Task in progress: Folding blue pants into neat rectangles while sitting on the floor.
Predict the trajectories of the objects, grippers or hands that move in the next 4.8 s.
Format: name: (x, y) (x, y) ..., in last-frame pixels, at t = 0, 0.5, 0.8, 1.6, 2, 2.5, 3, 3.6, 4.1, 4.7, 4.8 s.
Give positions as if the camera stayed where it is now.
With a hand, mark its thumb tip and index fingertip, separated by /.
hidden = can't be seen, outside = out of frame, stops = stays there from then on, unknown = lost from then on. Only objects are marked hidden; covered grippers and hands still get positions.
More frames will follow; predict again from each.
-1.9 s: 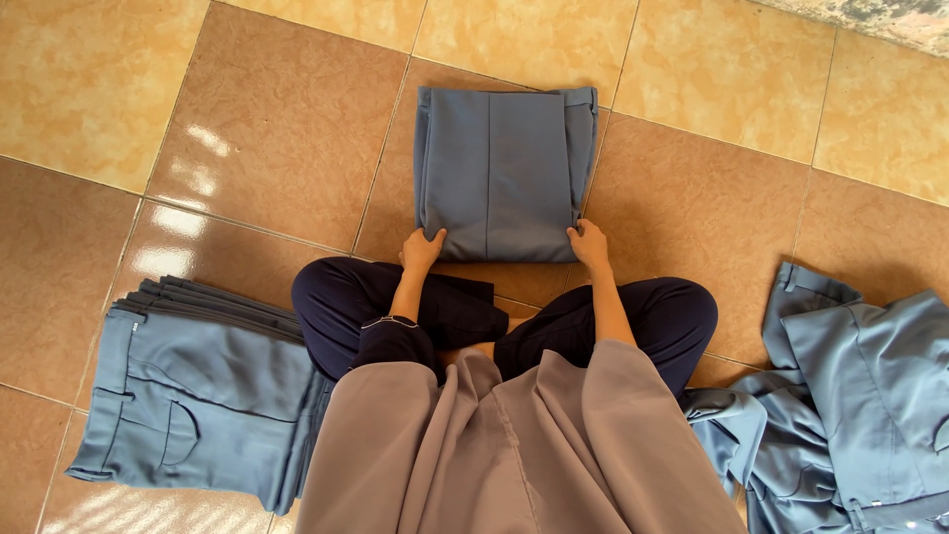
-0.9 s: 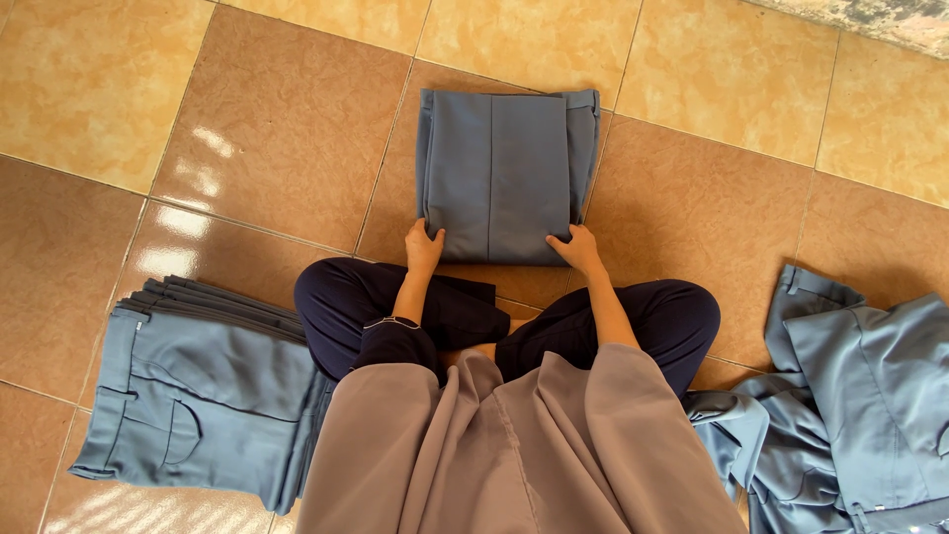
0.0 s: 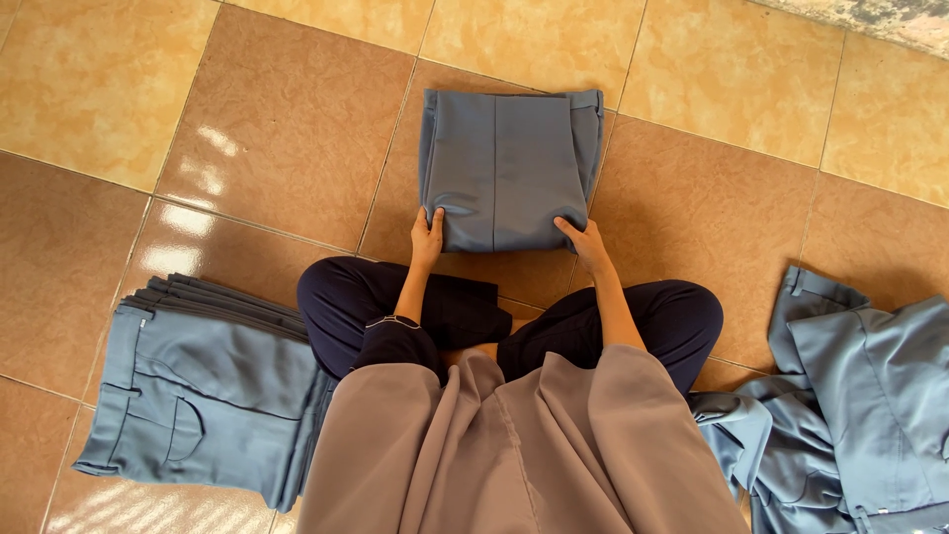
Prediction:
blue pants: (506, 171) (506, 176) (506, 177) (506, 177) (510, 177) (577, 176) (539, 168) (540, 167) (532, 169) stops
left hand: (444, 204)/(430, 204) (444, 225)/(434, 228) (448, 226)/(429, 225) (438, 231)/(422, 207) (485, 244)/(464, 208) (551, 237)/(546, 216) (478, 243)/(479, 238) (471, 238)/(456, 215) (453, 219)/(441, 219) (449, 222)/(446, 223) (462, 226)/(446, 227)
right hand: (555, 220)/(558, 223) (547, 234)/(558, 231) (549, 233)/(561, 232) (566, 226)/(594, 218) (561, 228)/(582, 204) (600, 190)/(614, 156) (476, 229)/(481, 207) (598, 225)/(620, 223) (588, 225)/(609, 219) (595, 231)/(598, 230) (579, 239)/(589, 240)

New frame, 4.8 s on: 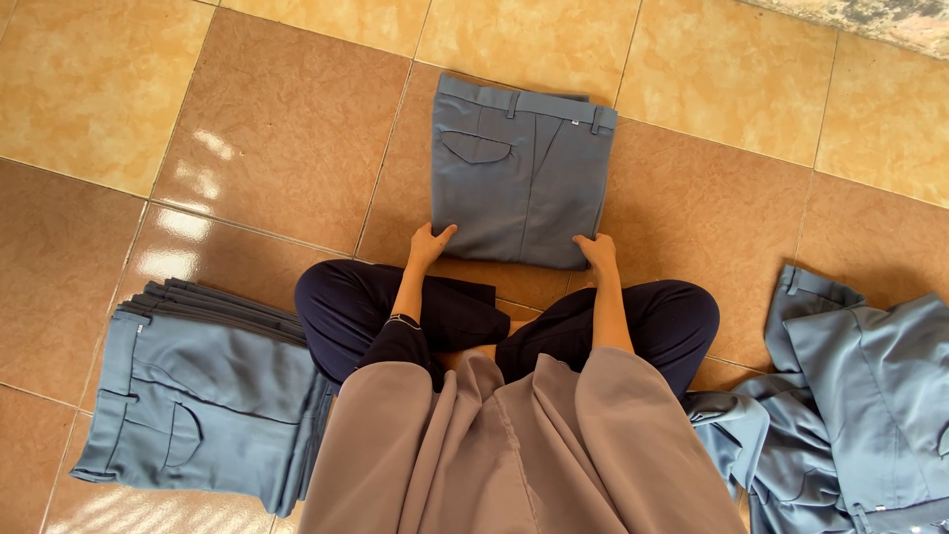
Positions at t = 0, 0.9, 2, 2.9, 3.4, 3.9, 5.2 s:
blue pants: (522, 174) (514, 190) (514, 176) (513, 193) (513, 195) (528, 213) (288, 332)
left hand: (456, 227)/(441, 228) (471, 250)/(448, 244) (447, 208)/(429, 200) (460, 206)/(446, 211) (465, 204)/(448, 205) (463, 192)/(445, 188) (198, 432)/(184, 421)
right hand: (573, 240)/(584, 240) (552, 249)/(578, 245) (586, 206)/(614, 195) (576, 204)/(578, 216) (571, 205)/(585, 206) (602, 198)/(614, 192) (360, 242)/(351, 220)

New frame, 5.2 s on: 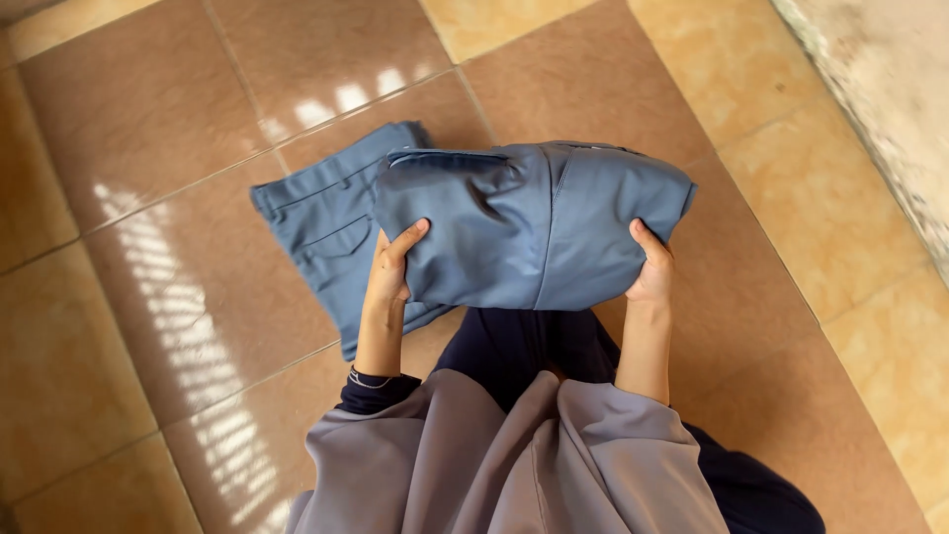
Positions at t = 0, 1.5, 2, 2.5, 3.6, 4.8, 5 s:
blue pants: (531, 225) (354, 241) (355, 232) (346, 228) (368, 228) (362, 221) (369, 218)
left hand: (426, 224)/(411, 205) (278, 289)/(293, 288) (276, 231)/(266, 232) (260, 243)/(259, 252) (335, 302)/(295, 288) (356, 233)/(321, 216) (361, 235)/(329, 220)
right hand: (637, 223)/(641, 202) (418, 248)/(427, 228) (404, 190)/(416, 179) (406, 202)/(433, 199) (436, 229)/(453, 197) (371, 222)/(376, 189) (373, 223)/(379, 189)

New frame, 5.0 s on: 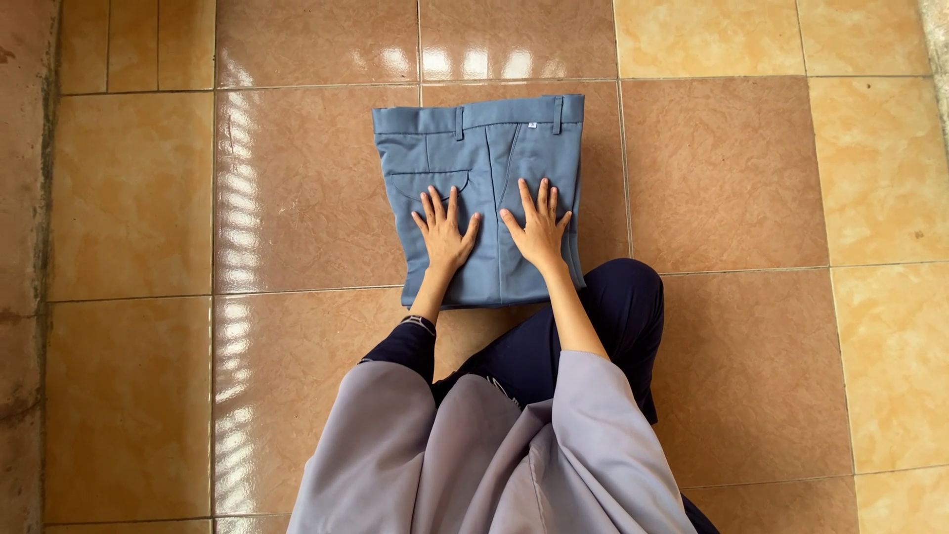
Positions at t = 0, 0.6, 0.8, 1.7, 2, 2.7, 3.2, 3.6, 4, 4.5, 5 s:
left hand: (480, 216)/(454, 187) (604, 236)/(591, 191) (650, 256)/(646, 208) (857, 514)/(904, 478) outside outside outside outside outside outside outside
right hand: (502, 211)/(520, 180) (615, 233)/(655, 203) (672, 261)/(719, 238) outside outside outside outside outside outside outside outside

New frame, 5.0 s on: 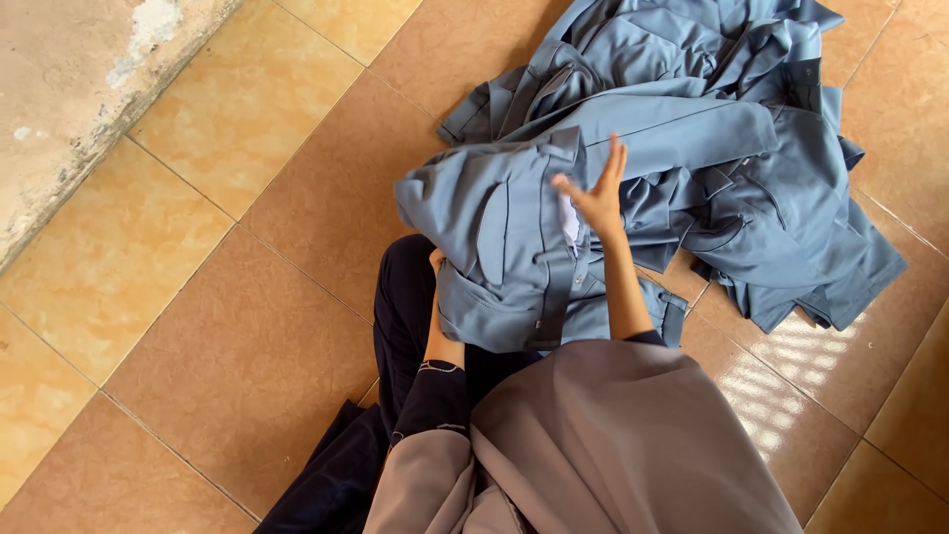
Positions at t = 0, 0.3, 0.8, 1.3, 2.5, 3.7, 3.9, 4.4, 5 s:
blue pants: (512, 230) (501, 245) (501, 250) (534, 221) (226, 319) (260, 334) (248, 333) stops
left hand: (478, 247)/(475, 244) (474, 238)/(470, 233) (474, 228)/(467, 220) (471, 218)/(464, 209) (90, 453)/(122, 400) (338, 376)/(294, 372) (298, 393)/(297, 390) (241, 439)/(238, 426) (235, 433)/(241, 413)
right hand: (551, 181)/(613, 132) (543, 164)/(567, 149) (553, 158)/(574, 145) (673, 184)/(677, 167) (267, 236)/(273, 222) (326, 314)/(332, 306) (317, 279)/(316, 274) (309, 298)/(305, 291) (303, 287)/(306, 279)

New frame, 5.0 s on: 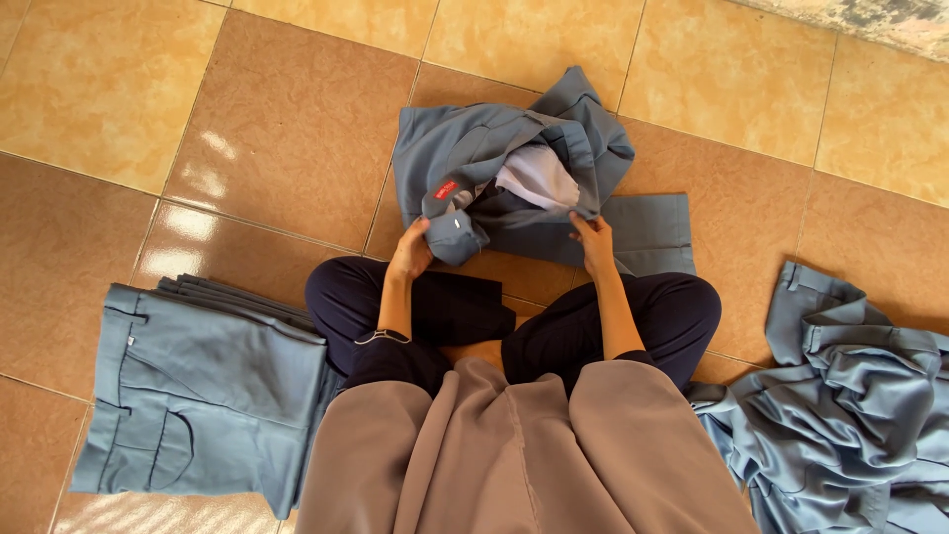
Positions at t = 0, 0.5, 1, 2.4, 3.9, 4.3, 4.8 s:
blue pants: (507, 175) (522, 167) (479, 175) (453, 190) (512, 167) stops
left hand: (427, 215)/(433, 204) (449, 167)/(421, 153) (472, 167)/(446, 164) (342, 130)/(341, 129) (493, 248)/(496, 228) (487, 246)/(483, 225) (478, 230)/(479, 227)
right hand: (571, 213)/(576, 211) (569, 130)/(578, 140) (467, 186)/(450, 170) (495, 253)/(506, 245) (573, 235)/(571, 234) (575, 214)/(579, 222) (565, 219)/(571, 225)

